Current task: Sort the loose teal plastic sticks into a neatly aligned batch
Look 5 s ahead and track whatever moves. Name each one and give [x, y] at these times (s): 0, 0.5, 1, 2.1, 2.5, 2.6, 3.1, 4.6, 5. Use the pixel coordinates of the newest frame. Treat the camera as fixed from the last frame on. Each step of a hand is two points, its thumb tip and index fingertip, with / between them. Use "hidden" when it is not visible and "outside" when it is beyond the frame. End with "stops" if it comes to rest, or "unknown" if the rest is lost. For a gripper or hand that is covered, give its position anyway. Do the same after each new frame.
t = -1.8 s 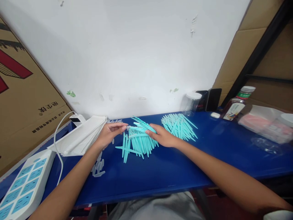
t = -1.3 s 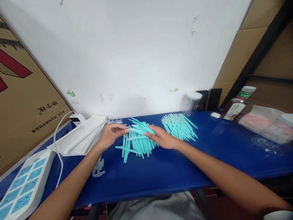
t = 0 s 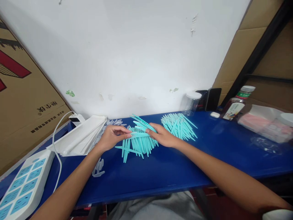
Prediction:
bunch of teal plastic sticks: [143, 126] [144, 126] [143, 128] [143, 129] [143, 129] [143, 129] [143, 129] [141, 133] [143, 130]
small clear plastic cap: hidden hidden hidden [125, 127] [130, 130] [130, 130] [131, 128] hidden hidden
left hand: [131, 136]/[131, 134] [131, 135]/[131, 133] [128, 134]/[129, 133] [125, 127]/[125, 128] [130, 129]/[131, 128] [130, 129]/[130, 129] [130, 130]/[129, 127] [135, 136]/[133, 123] [117, 137]/[111, 137]
right hand: [146, 130]/[149, 134] [146, 129]/[149, 133] [146, 130]/[152, 133] [146, 131]/[150, 134] [145, 132]/[149, 135] [145, 132]/[150, 136] [145, 131]/[150, 134] [143, 136]/[147, 138] [146, 133]/[151, 135]

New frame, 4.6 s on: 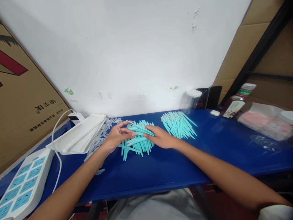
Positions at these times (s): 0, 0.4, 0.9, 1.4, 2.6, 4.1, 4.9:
left hand: [135, 134]/[133, 122] [117, 135]/[110, 135] [122, 137]/[118, 139] [125, 127]/[126, 126] [128, 131]/[128, 127] [131, 134]/[131, 131] [114, 132]/[111, 133]

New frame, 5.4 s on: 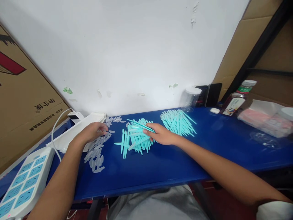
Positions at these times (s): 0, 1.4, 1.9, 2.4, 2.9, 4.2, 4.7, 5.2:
left hand: [109, 133]/[108, 133] [128, 129]/[127, 129] [128, 130]/[127, 130] [128, 130]/[127, 131] [128, 130]/[127, 131] [136, 136]/[133, 137] [132, 130]/[128, 136] [130, 129]/[127, 134]
right hand: [143, 132]/[149, 134] [143, 132]/[148, 135] [143, 133]/[149, 136] [143, 133]/[149, 136] [143, 132]/[149, 135] [142, 138]/[148, 139] [143, 131]/[150, 135] [144, 130]/[150, 133]

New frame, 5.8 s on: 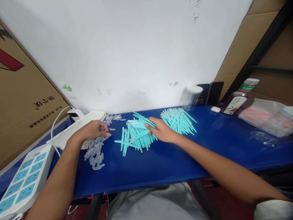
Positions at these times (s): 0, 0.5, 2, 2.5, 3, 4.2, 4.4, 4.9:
bunch of teal plastic sticks: [143, 125] [142, 125] [140, 130] [140, 133] stops
small clear plastic cap: hidden hidden [122, 117] [127, 123] [127, 125] [125, 122] [128, 124] [130, 124]
left hand: [111, 135]/[107, 133] [117, 126]/[117, 124] [120, 119]/[120, 116] [125, 124]/[125, 121] [125, 125]/[126, 123] [123, 121]/[122, 118] [127, 124]/[125, 122] [128, 126]/[126, 123]
right hand: [145, 125]/[152, 127] [144, 126]/[151, 129] [143, 130]/[148, 135] [142, 135]/[146, 138] [142, 135]/[147, 138] [142, 136]/[149, 138] [142, 137]/[147, 139] [142, 137]/[147, 140]

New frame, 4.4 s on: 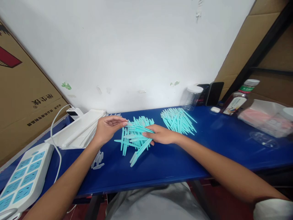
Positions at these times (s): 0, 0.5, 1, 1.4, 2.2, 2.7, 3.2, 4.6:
left hand: [127, 124]/[125, 121] [128, 126]/[126, 122] [130, 127]/[128, 123] [131, 127]/[131, 124] [113, 130]/[109, 132] [123, 118]/[124, 116] [126, 124]/[126, 124] [126, 123]/[126, 122]
right hand: [142, 136]/[148, 139] [142, 137]/[147, 140] [142, 138]/[148, 140] [141, 138]/[149, 141] [144, 129]/[150, 134] [143, 130]/[150, 134] [143, 129]/[149, 134] [144, 132]/[151, 136]

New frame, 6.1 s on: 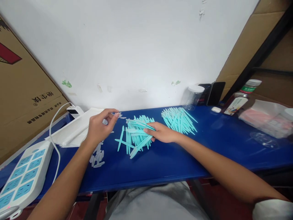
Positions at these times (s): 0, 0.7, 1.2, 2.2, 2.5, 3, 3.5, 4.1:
left hand: [120, 117]/[120, 114] [121, 124]/[121, 122] [126, 120]/[126, 118] [127, 121]/[126, 120] [126, 121]/[125, 120] [128, 123]/[127, 122] [131, 128]/[130, 127] [117, 124]/[115, 125]
right hand: [143, 131]/[150, 134] [144, 129]/[151, 133] [144, 128]/[147, 133] [145, 128]/[147, 132] [144, 127]/[147, 131] [144, 129]/[146, 132] [143, 133]/[145, 136] [144, 129]/[147, 132]

